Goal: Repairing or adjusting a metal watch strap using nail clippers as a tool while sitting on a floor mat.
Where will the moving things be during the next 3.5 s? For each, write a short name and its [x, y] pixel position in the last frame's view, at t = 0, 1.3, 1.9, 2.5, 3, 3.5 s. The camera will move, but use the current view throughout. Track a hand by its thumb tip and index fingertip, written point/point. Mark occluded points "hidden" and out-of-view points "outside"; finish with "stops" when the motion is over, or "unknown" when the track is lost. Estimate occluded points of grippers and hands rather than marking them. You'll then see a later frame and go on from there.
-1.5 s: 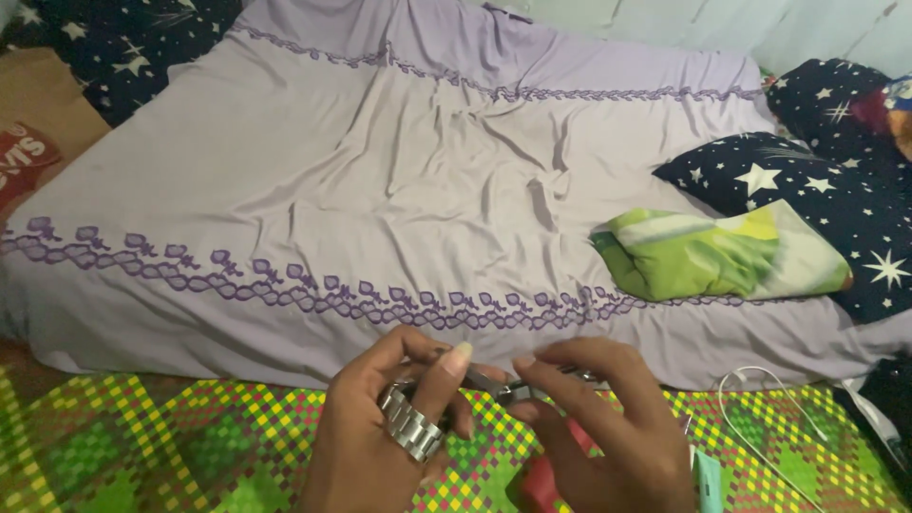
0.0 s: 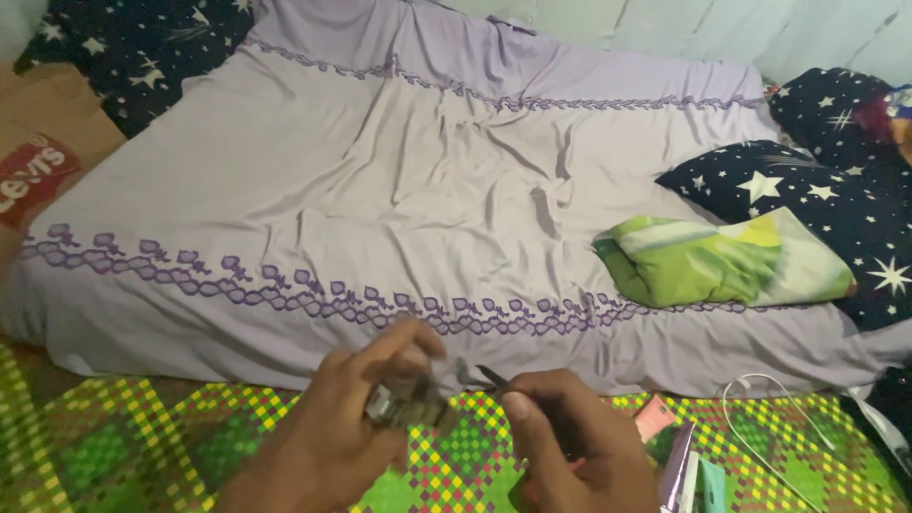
silver metal wristwatch: [408, 408] [476, 390] [464, 410] [442, 437] [441, 419] [440, 425]
metal nail clippers: [502, 386] [520, 384] [503, 405] [491, 406] [490, 396] [488, 395]
left hand: [430, 384]/[434, 356] [469, 402]/[500, 350] [463, 386]/[497, 365] [409, 377]/[463, 375] [426, 380]/[463, 372] [422, 389]/[455, 370]
right hand: [515, 409]/[511, 408] [550, 420]/[549, 377] [538, 434]/[537, 393] [547, 477]/[521, 413] [530, 470]/[521, 414] [551, 471]/[526, 408]

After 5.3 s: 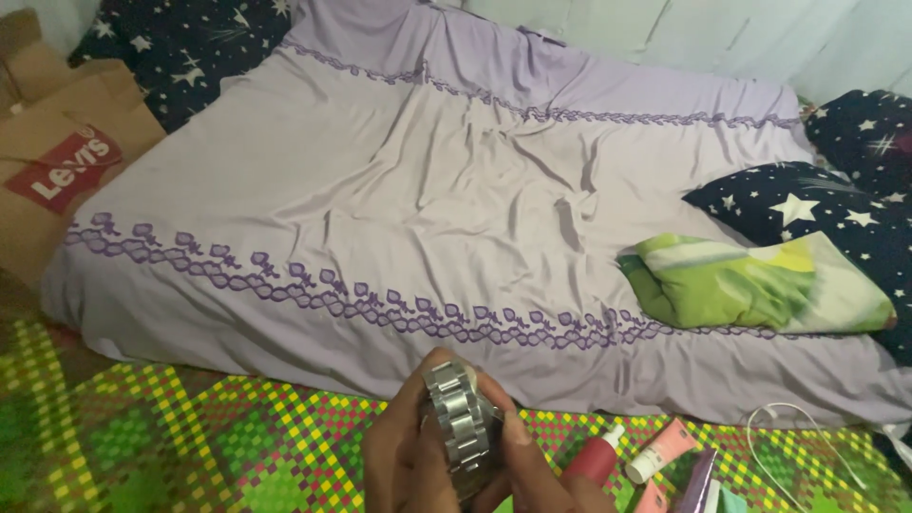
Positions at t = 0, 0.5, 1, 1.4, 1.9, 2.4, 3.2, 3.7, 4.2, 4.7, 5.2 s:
silver metal wristwatch: [462, 419] [426, 411] [446, 416] [452, 383] [461, 415] [449, 416] [417, 404] [423, 404] [432, 414] [420, 406] [467, 468]
metal nail clippers: hidden hidden hidden [565, 401] [510, 409] [515, 401] [549, 421] [559, 434] [601, 439] [565, 430] [529, 407]
left hand: [448, 396]/[492, 417] [464, 400]/[474, 402] [426, 373]/[486, 397] [451, 361]/[484, 370] [492, 390]/[504, 380] [497, 375]/[487, 412] [477, 356]/[471, 361] [480, 353]/[459, 383] [495, 368]/[478, 398] [478, 353]/[462, 376] [508, 401]/[511, 383]

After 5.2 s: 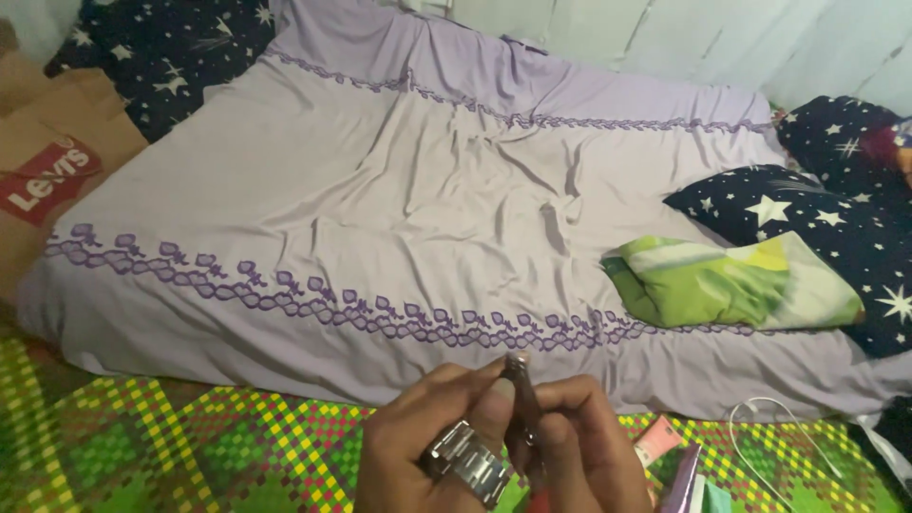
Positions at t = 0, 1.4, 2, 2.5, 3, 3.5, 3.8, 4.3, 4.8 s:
silver metal wristwatch: [467, 460] [463, 437] [434, 422] [474, 432] [476, 392] [486, 406] [501, 412] [492, 412] [507, 415]
metal nail clippers: [523, 402] [505, 375] [527, 428] [528, 432] [530, 435] [546, 449] [553, 461] stops
left hand: [505, 395]/[507, 378] [518, 393]/[510, 379] [477, 347]/[472, 396] [455, 382]/[464, 376] [495, 388]/[510, 369] [506, 416]/[505, 381] [493, 412]/[511, 392] [489, 416]/[499, 385] [504, 414]/[512, 373]
right hand: [547, 423]/[527, 413] [520, 424]/[520, 383] [552, 454]/[543, 431] [527, 458]/[529, 444] [551, 447]/[545, 430] [570, 441]/[569, 422] [575, 449]/[579, 433] [581, 458]/[589, 433] [599, 474]/[583, 440]

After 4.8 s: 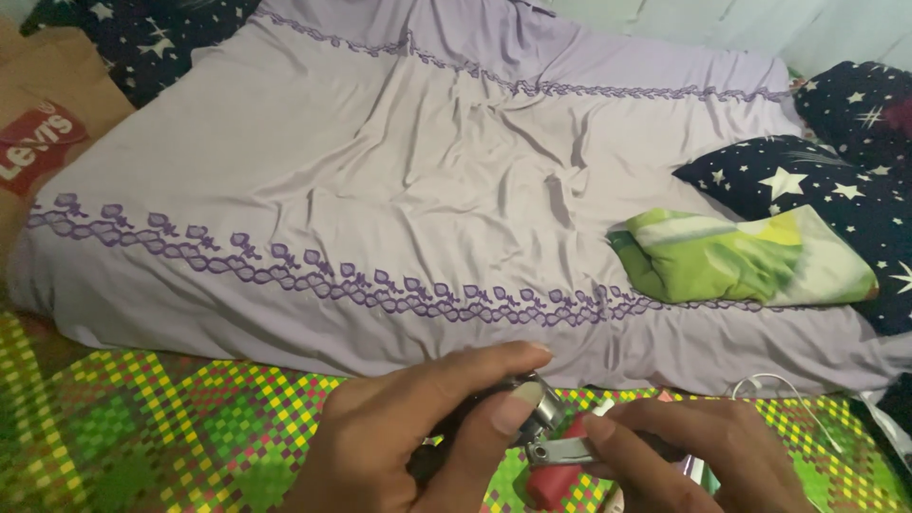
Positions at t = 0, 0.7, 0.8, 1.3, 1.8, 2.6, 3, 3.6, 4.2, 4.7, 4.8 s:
silver metal wristwatch: [522, 405] [541, 418] [541, 417] [544, 424] [545, 425] [545, 426] [537, 435] [489, 430] [497, 424] [486, 409] [485, 405]
metal nail clippers: [566, 450] [561, 455] [559, 458] [560, 457] [561, 457] [558, 456] [555, 457] [547, 437] [545, 433] [566, 451] [560, 434]
left hand: [518, 405]/[527, 359] [529, 419]/[543, 359] [529, 419]/[542, 359] [530, 426]/[549, 369] [533, 424]/[551, 373] [530, 426]/[548, 371] [524, 420]/[532, 400] [534, 439]/[524, 408] [549, 450]/[521, 411] [518, 452]/[519, 371] [509, 456]/[518, 367]
right hand: [611, 461]/[597, 428] [616, 464]/[588, 431] [616, 470]/[585, 433] [621, 462]/[588, 425] [617, 469]/[589, 428] [616, 468]/[587, 428] [599, 450]/[580, 422] [559, 436]/[557, 425] [568, 425]/[563, 424] [591, 452]/[584, 430] [580, 452]/[570, 437]

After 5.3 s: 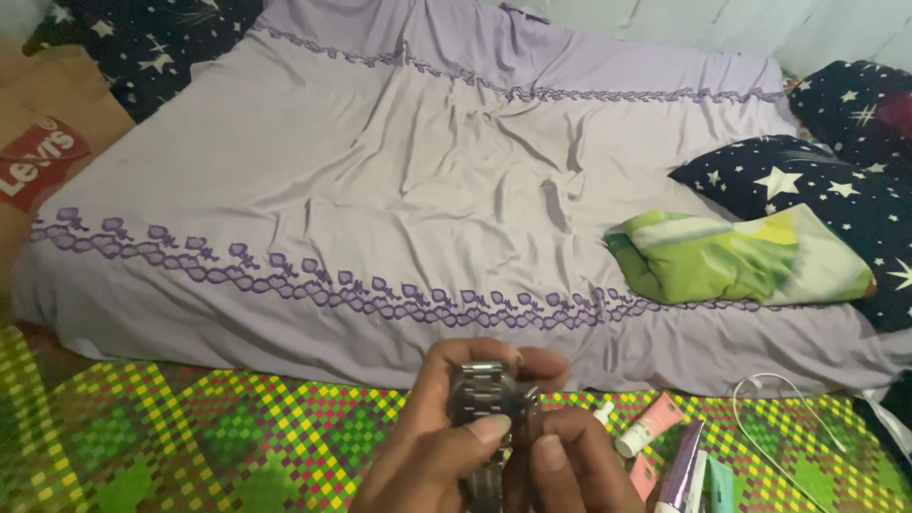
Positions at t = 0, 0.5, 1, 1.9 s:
silver metal wristwatch: [483, 410] [487, 417] [486, 418] [472, 441]
metal nail clippers: [533, 416] [529, 411] [531, 411] [564, 480]
left hand: [484, 426]/[506, 365] [484, 417]/[509, 362] [484, 415]/[505, 366] [516, 471]/[497, 396]
right hand: [547, 444]/[528, 447] [548, 441]/[527, 428] [544, 443]/[531, 442] [534, 469]/[593, 440]

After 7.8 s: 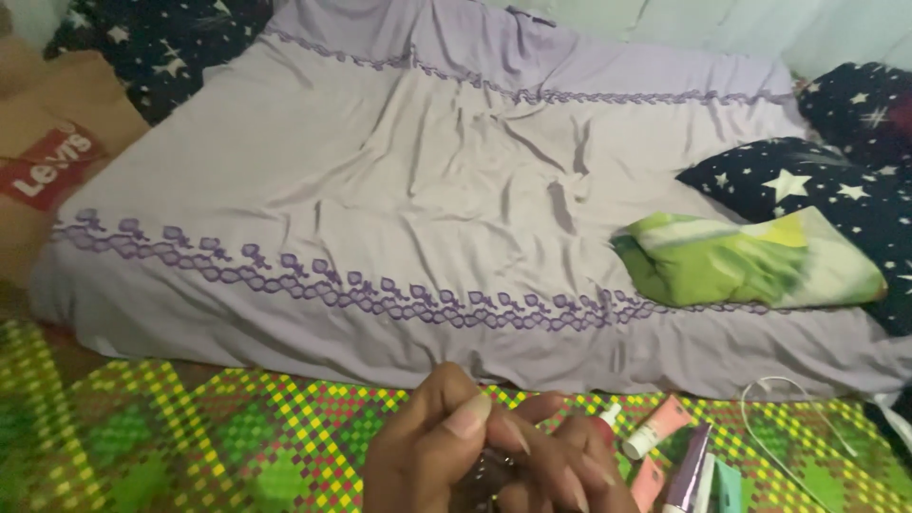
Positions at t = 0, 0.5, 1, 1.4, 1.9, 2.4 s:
silver metal wristwatch: [487, 477] [475, 461] [454, 467] [462, 468] [457, 456] [454, 397]
metal nail clippers: hidden hidden [549, 482] [550, 478] [525, 475] [531, 395]
left hand: [476, 414]/[487, 442] [436, 385]/[485, 419] [454, 392]/[477, 395] [535, 477]/[540, 449] [519, 456]/[521, 435] [499, 390]/[495, 372]

